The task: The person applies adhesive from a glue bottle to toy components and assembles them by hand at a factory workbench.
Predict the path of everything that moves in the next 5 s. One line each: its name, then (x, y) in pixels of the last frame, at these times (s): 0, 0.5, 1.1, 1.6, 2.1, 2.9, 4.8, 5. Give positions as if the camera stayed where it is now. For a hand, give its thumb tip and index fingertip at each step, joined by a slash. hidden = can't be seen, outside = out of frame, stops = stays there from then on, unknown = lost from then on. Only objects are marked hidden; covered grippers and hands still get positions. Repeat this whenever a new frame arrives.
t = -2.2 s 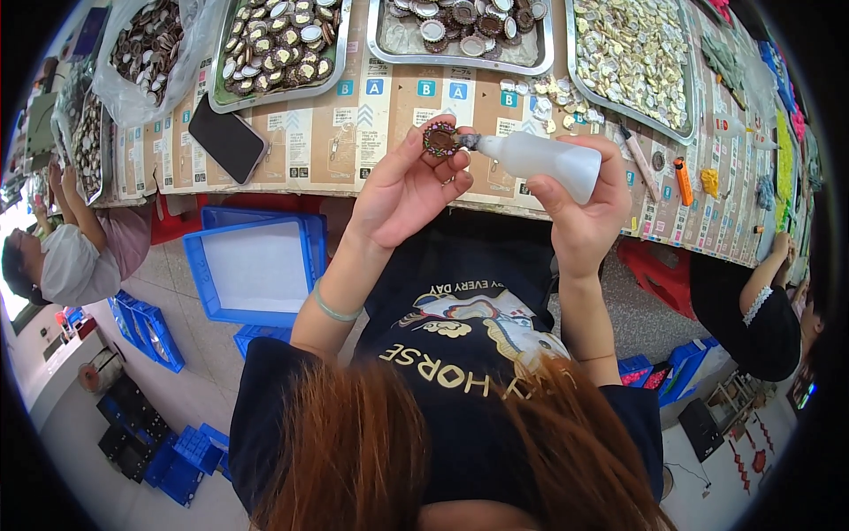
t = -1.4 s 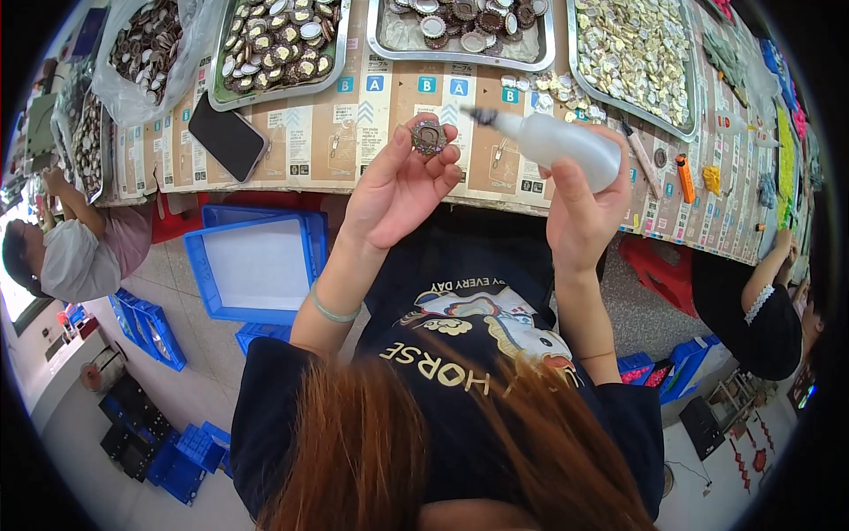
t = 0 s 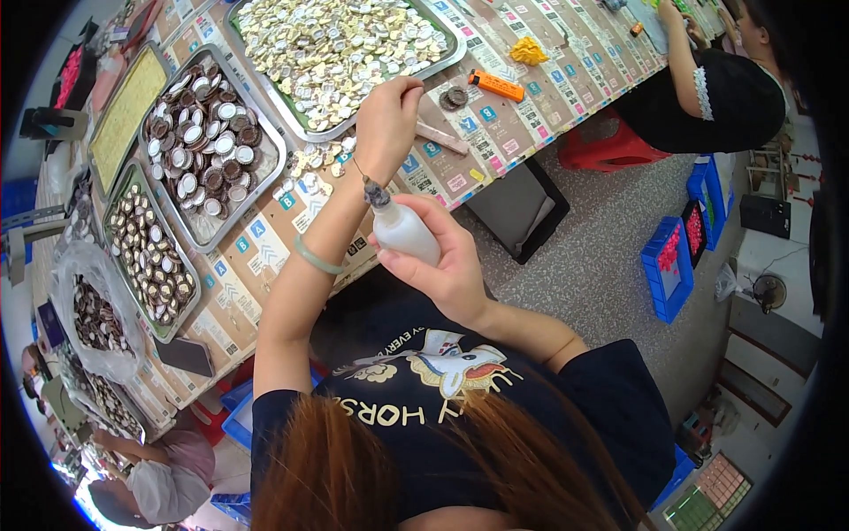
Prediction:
translucent glue bottle: (402, 230) (351, 221) (280, 218) (274, 260) (273, 265) hidden (279, 273) (277, 271)
brown fluted toy cap: hidden (204, 213) (208, 273) (190, 329) (198, 334) stops
left hand: (417, 87)/(416, 86) (209, 212)/(207, 209) (206, 275)/(208, 261) (179, 337)/(182, 316) (184, 339)/(193, 319) (187, 337)/(197, 318) stops
right hand: (387, 256)/(388, 203) (287, 269)/(284, 223) (208, 288)/(203, 252) (202, 340)/(194, 306) (201, 348)/(196, 313) unknown

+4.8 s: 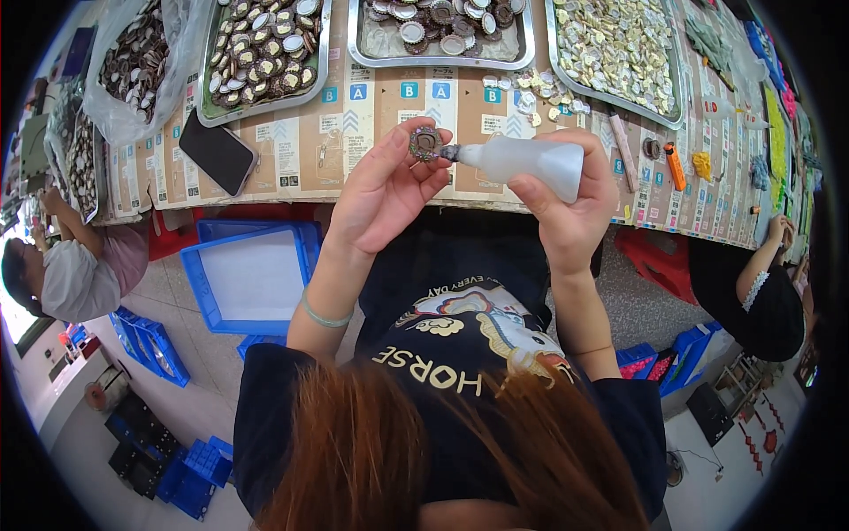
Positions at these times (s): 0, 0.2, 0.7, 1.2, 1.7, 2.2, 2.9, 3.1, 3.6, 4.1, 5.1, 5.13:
translucent glue bottle: (524, 161) (528, 157) (520, 151) (453, 97) (439, 98) stops
brown fluted toy cap: (424, 143) (424, 144) (422, 147) (382, 134) (423, 143) (446, 155) (450, 161) (450, 161) (442, 163) stops
small gold insert: hidden hidden hidden hidden (559, 111) (494, 135) (474, 148) (455, 158) (444, 158) stops
left hand: (394, 133)/(426, 121) (393, 134)/(426, 123) (391, 136)/(422, 129) (360, 142)/(373, 115) (395, 137)/(422, 120) (419, 147)/(449, 140) (428, 152)/(453, 147) (429, 153)/(451, 146) (422, 153)/(446, 146) (428, 157)/(447, 151) stops
right hand: (507, 182)/(544, 145) (512, 178)/(546, 141) (509, 168)/(540, 135) (444, 114)/(458, 79) (538, 105)/(548, 97) (505, 130)/(507, 125) (488, 160)/(489, 150) (469, 172)/(468, 161) (459, 174)/(456, 162) stops

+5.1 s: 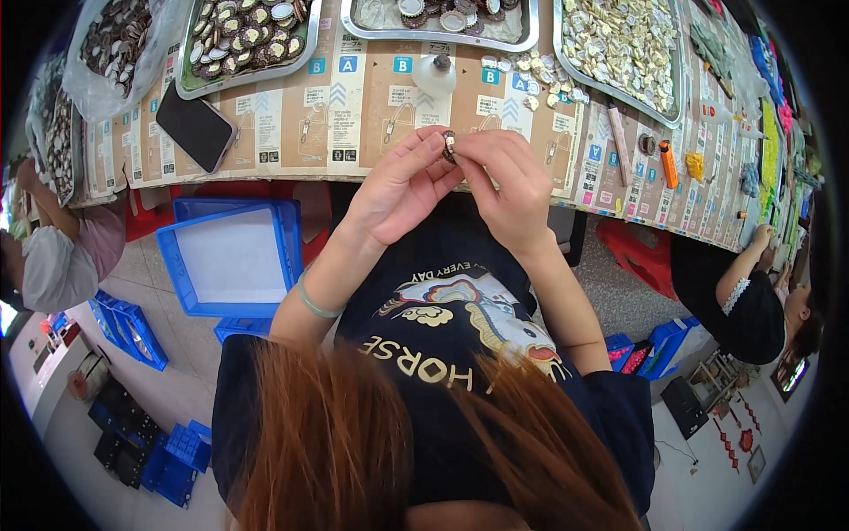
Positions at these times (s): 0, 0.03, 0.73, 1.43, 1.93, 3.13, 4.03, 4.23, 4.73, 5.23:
translucent glue bottle: (435, 74) (435, 74) (435, 74) (435, 74) (435, 74) (435, 74) (435, 74) (435, 74) (456, 77) (527, 103)
brown fluted toy cap: (448, 146) (449, 146) (445, 143) (464, 152) (458, 158) (455, 164) (401, 86) hidden hidden hidden
brown fluted toy cap: hidden hidden hidden hidden hidden hidden hidden hidden outside (412, 67)
small gold insert: (450, 142) (450, 142) (446, 139) (462, 150) (456, 157) (454, 162) (401, 85) hidden hidden hidden
left hand: (431, 138)/(445, 131) (430, 139)/(445, 131) (424, 133)/(443, 124) (444, 143)/(464, 133) (450, 160)/(457, 135) (454, 164)/(441, 134) (384, 93)/(380, 72) (224, 10)/(218, 6) outside (375, 47)/(412, 31)
right hand: (466, 158)/(466, 147) (465, 159)/(466, 148) (460, 165)/(459, 148) (464, 171)/(487, 113) (457, 178)/(484, 118) (456, 190)/(476, 123) (472, 158)/(468, 111) (488, 128)/(491, 90) (455, 69)/(470, 37) (538, 98)/(532, 48)

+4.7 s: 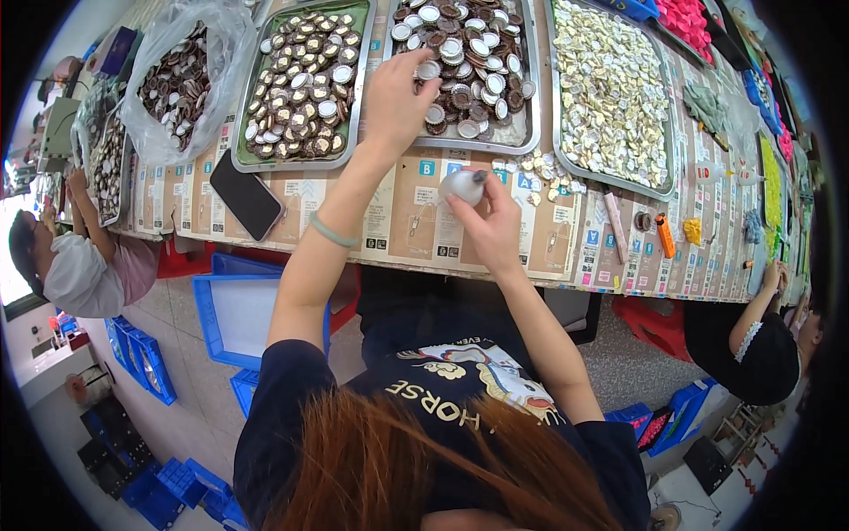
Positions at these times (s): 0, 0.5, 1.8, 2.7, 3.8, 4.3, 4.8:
translucent glue bottle: (464, 187) (512, 212) (520, 241) (522, 242) (450, 198) stops
brown fluted toy cap: (427, 70) (422, 204) (428, 234) (428, 236) (460, 241) (458, 243) (454, 250)
small gold insert: hidden hidden hidden hidden (535, 210) (500, 231) (485, 239)
left hand: (439, 80)/(429, 55) (399, 190)/(423, 178) (403, 228)/(437, 219) (401, 230)/(435, 221) (448, 252)/(451, 224) (440, 242)/(458, 227) (438, 248)/(456, 234)
right hand: (452, 201)/(463, 174) (495, 229)/(499, 188) (479, 274)/(517, 239) (483, 276)/(518, 245) (540, 218)/(543, 211) (509, 240)/(510, 232) unknown

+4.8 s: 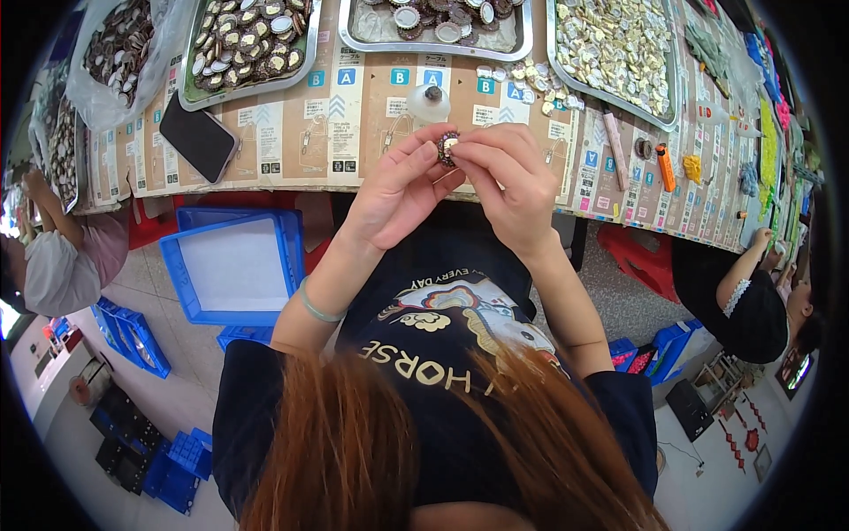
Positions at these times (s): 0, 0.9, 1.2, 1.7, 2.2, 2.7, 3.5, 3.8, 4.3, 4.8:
translucent glue bottle: (428, 102) (428, 102) (428, 102) (428, 102) (428, 102) (432, 97) (497, 116) (515, 137) (523, 136) (516, 132)
brown fluted toy cap: (447, 149) (455, 157) (457, 163) (463, 159) hidden hidden hidden hidden hidden hidden
brown fluted toy cap: hidden hidden hidden hidden hidden outside (433, 99) (393, 98) (401, 105) (405, 109)
small gold insert: (488, 136) (451, 156) (455, 162) (463, 158) hidden hidden hidden hidden hidden hidden
left hand: (425, 146)/(448, 128) (446, 161)/(458, 140) (443, 157)/(452, 138) (430, 152)/(441, 145) (217, 25)/(218, 20) outside (405, 95)/(439, 72) (354, 92)/(393, 69) (364, 97)/(405, 80) (368, 99)/(412, 85)

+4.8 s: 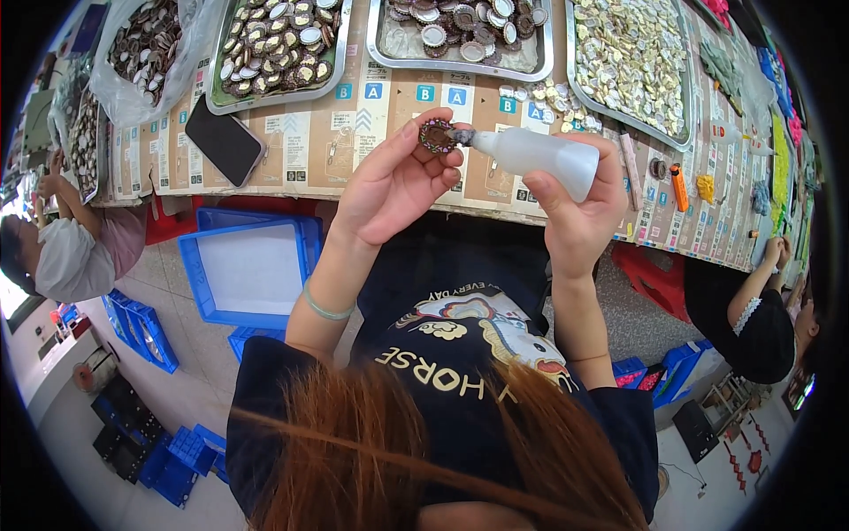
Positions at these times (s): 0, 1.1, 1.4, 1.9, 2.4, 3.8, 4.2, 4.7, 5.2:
translucent glue bottle: (536, 155) (536, 155) (542, 154) (554, 157) (543, 155) (473, 111) (465, 115) (534, 171) (515, 172)
brown fluted toy cap: (438, 135) (439, 137) (444, 132) (459, 138) (460, 139) (412, 130) (400, 128) (401, 146) (415, 154)
left hand: (405, 124)/(444, 113) (407, 125)/(444, 113) (412, 123)/(449, 110) (428, 126)/(461, 112) (439, 131)/(454, 116) (395, 145)/(395, 105) (387, 141)/(390, 104) (368, 144)/(405, 120) (383, 147)/(421, 131)
right hand: (522, 180)/(562, 144) (521, 178)/(559, 146) (533, 175)/(570, 146) (555, 181)/(586, 153) (552, 181)/(583, 150) (474, 129)/(489, 102) (462, 133)/(478, 109) (499, 203)/(544, 156) (476, 203)/(521, 162)

